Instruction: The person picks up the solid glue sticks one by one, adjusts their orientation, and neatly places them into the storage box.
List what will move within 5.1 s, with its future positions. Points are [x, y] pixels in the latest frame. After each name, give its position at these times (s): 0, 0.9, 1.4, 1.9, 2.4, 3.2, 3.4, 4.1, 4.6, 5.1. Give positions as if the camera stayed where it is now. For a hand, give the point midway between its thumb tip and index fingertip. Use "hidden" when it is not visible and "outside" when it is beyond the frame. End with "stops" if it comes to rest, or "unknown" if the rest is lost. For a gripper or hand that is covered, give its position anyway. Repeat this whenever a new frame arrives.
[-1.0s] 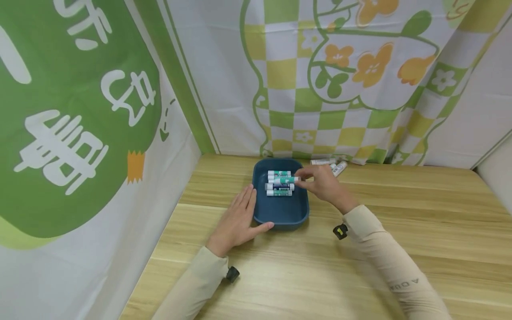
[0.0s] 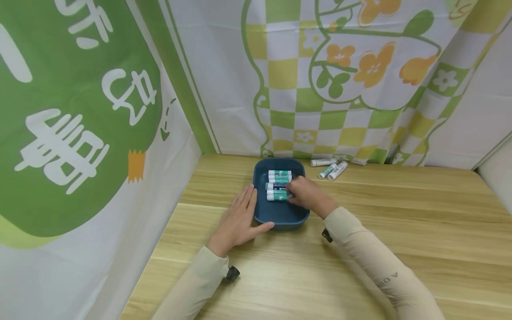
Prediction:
white glue stick with barcode: [338, 171] [338, 171] [338, 171] [337, 171] [336, 171] [339, 170] [341, 169] [348, 168] [352, 167] [351, 160]
right hand: [281, 198] [281, 195] [295, 174] [320, 170] [326, 175] [331, 177] [333, 178] [344, 177] [349, 170] [348, 163]

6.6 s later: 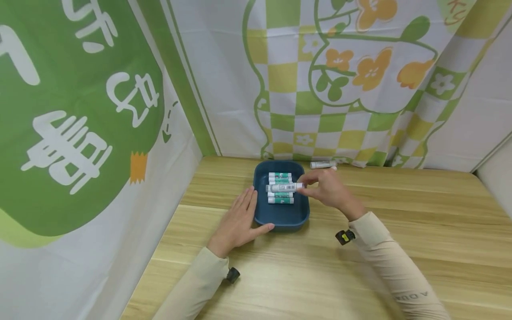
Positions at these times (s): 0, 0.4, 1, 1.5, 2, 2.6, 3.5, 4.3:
white glue stick with barcode: [287, 188] [280, 197] [278, 202] stops
right hand: [289, 188] [281, 195] [279, 200] [281, 203] [284, 204] [288, 185] [317, 171] [317, 176]

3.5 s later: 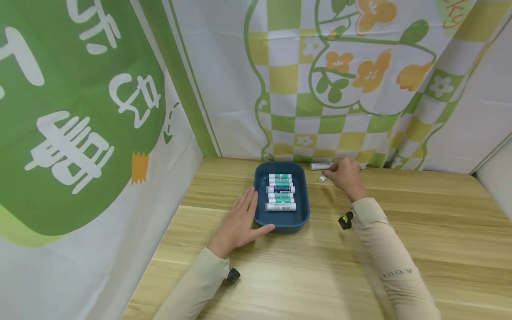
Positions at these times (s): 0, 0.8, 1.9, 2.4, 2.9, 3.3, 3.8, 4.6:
green and white glue stick: [325, 177] [327, 174] [327, 176] [330, 172] [328, 166] [317, 165] [294, 177] [278, 207]
right hand: [317, 172] [317, 177] [326, 184] [326, 174] [327, 168] [317, 168] [295, 179] [278, 205]

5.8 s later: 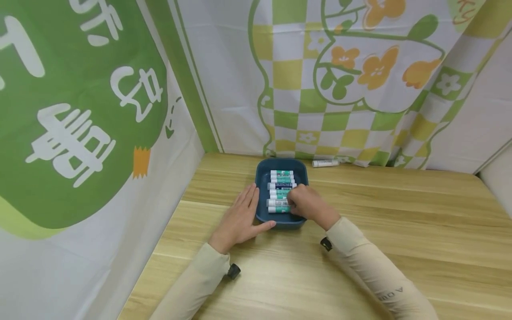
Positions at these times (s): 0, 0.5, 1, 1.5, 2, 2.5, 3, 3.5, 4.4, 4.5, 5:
large white glue stick: [326, 163] [326, 163] [326, 163] [326, 163] [320, 162] [319, 162] [322, 166] [324, 170] [315, 168] [313, 169] [301, 176]
right hand: [284, 207] [291, 185] [306, 175] [312, 166] [315, 165] [315, 165] [317, 170] [319, 176] [313, 172] [310, 174] [293, 181]

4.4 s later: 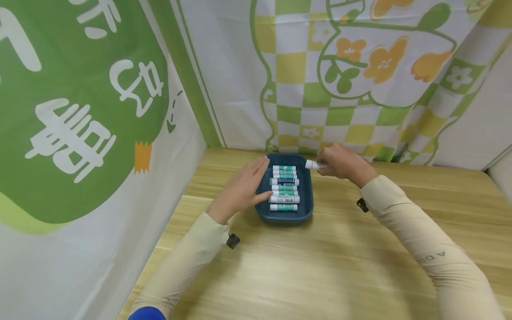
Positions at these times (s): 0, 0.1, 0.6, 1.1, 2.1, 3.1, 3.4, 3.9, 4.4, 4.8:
large white glue stick: [318, 165] [315, 167] [302, 174] [306, 173] [318, 160] [319, 175] [319, 185] [322, 181] [311, 186] [301, 196]
left hand: [263, 176] [266, 172] [285, 172] [283, 171] [291, 165] [293, 169] [292, 178] [290, 176] [284, 182] [268, 188]
right hand: [316, 168] [313, 170] [296, 177] [292, 174] [300, 165] [304, 181] [305, 188] [309, 179] [306, 187] [297, 195]

